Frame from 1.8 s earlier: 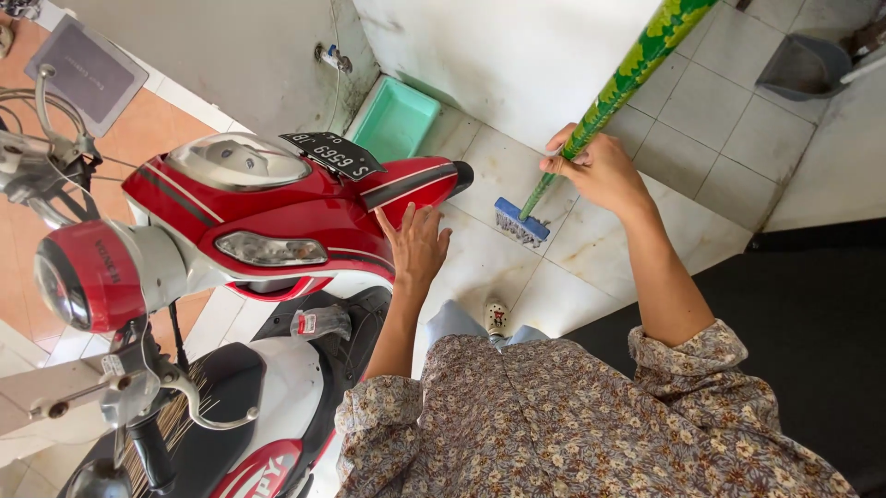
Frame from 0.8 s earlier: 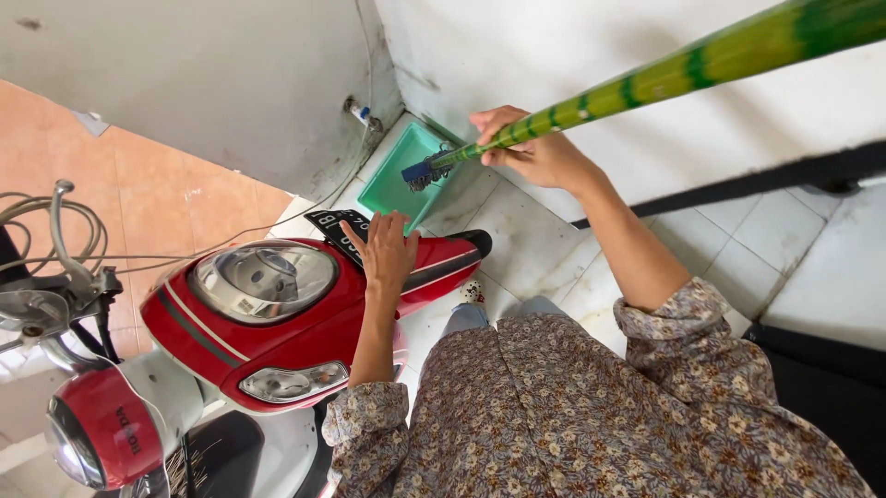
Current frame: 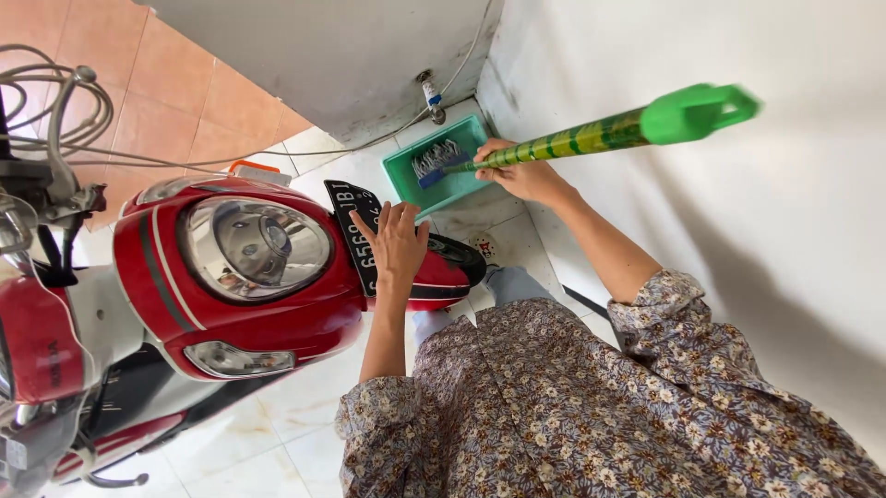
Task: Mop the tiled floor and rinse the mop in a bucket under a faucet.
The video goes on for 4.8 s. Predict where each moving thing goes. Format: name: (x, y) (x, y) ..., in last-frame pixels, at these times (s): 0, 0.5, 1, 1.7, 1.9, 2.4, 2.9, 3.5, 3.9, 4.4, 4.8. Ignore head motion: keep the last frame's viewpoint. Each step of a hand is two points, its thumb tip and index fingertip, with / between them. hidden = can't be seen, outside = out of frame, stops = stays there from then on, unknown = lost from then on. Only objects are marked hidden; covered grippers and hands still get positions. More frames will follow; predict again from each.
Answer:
mop with green handle and blue head: (509, 156) (504, 144) (517, 94) (493, 161) (492, 161) (498, 163) (499, 134) (500, 136) (517, 128) (508, 140) (504, 138)
left hand: (424, 222)/(414, 210) (439, 232)/(429, 222) (437, 221)/(427, 208) (428, 236)/(417, 225) (430, 239)/(419, 229) (442, 236)/(433, 226) (462, 220)/(450, 211) (452, 234)/(440, 226) (453, 234)/(440, 224) (450, 237)/(440, 228) (453, 227)/(443, 216)
right hand: (478, 172)/(479, 164) (481, 157)/(482, 154) (490, 105)/(497, 107) (471, 166)/(471, 164) (472, 167)/(470, 165) (477, 172)/(479, 165) (480, 148)/(483, 141) (480, 150)/(482, 147) (495, 138)/(496, 137) (484, 149)/(489, 150) (479, 150)/(484, 148)

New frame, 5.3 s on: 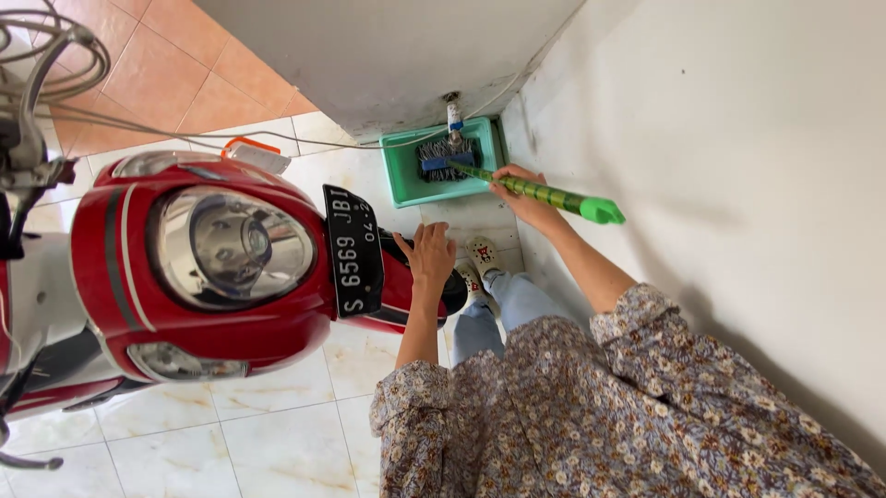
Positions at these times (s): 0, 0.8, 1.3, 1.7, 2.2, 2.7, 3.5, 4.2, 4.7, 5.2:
mop with green handle and blue head: (515, 184) (524, 136) (516, 144) (515, 141) (517, 149) (518, 151) (518, 150) (517, 148) (521, 147) (516, 137)
left hand: (448, 243)/(443, 226) (462, 160)/(451, 144) (465, 132)/(454, 122) (453, 120)/(451, 123) (456, 122)/(451, 123) (460, 128)/(448, 125) (462, 129)/(448, 125) (463, 128)/(447, 124) (450, 128)/(445, 133) (444, 165)/(437, 161)
right hand: (488, 187)/(494, 184) (503, 129)/(504, 130) (497, 135)/(497, 134) (494, 132)/(494, 131) (495, 140)/(496, 139) (496, 139)/(497, 140) (497, 140)/(498, 139) (496, 139)/(497, 138) (497, 138)/(497, 139) (492, 131)/(493, 132)

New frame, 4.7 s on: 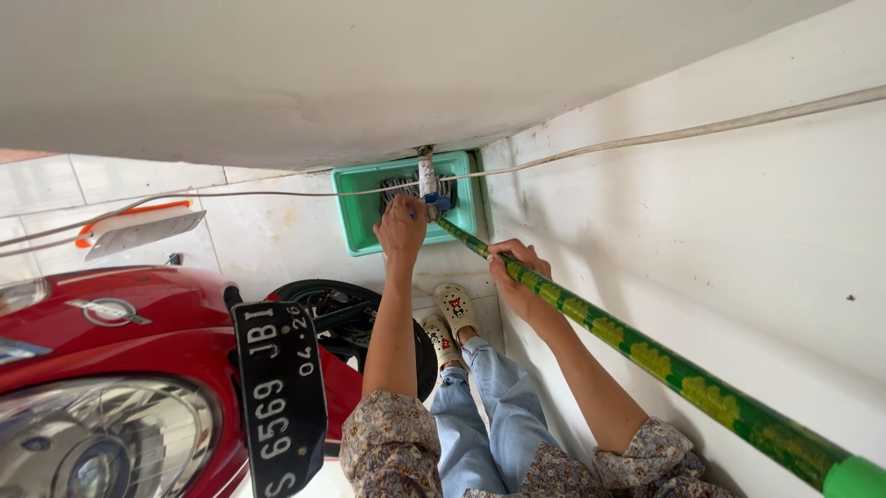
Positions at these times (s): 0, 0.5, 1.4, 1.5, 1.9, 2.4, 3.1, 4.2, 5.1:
mop with green handle and blue head: (523, 274) (518, 263) (540, 260) (536, 258) (513, 286) (506, 296) (585, 411) (506, 315) (489, 320)
left hand: (422, 203)/(414, 207) (413, 256)/(403, 248) (417, 311)/(402, 293) (417, 317)/(402, 299) (423, 332)/(405, 314) (424, 349)/(408, 332) (387, 361)/(372, 339) (393, 373)/(378, 352) (390, 385)/(377, 362)
right hand: (491, 258)/(491, 256) (486, 252)/(485, 248) (503, 246)/(500, 244) (500, 242)/(497, 238) (476, 273)/(475, 265) (468, 284)/(467, 277) (547, 393)/(539, 385) (458, 302)/(455, 307) (446, 314)/(446, 316)

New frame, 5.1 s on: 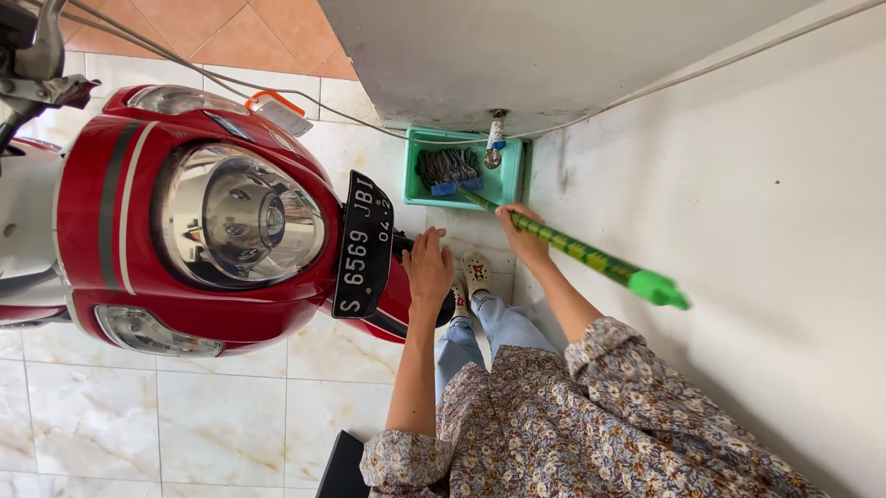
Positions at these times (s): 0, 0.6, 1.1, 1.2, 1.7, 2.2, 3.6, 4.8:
mop with green handle and blue head: (526, 224) (559, 213) (528, 227) (539, 220) (564, 217) (555, 227) (584, 194) (475, 212)
left hand: (445, 251)/(440, 231) (453, 241)/(448, 221) (456, 246)/(451, 227) (457, 246)/(452, 227) (461, 243)/(457, 225) (464, 247)/(460, 228) (481, 241)/(475, 223) (504, 212)/(491, 202)
right hand: (497, 212)/(494, 217) (528, 193)/(528, 203) (500, 215)/(499, 219) (511, 205)/(511, 213) (535, 196)/(537, 205) (528, 214)/(531, 216) (561, 180)/(555, 184) (563, 154)/(575, 117)

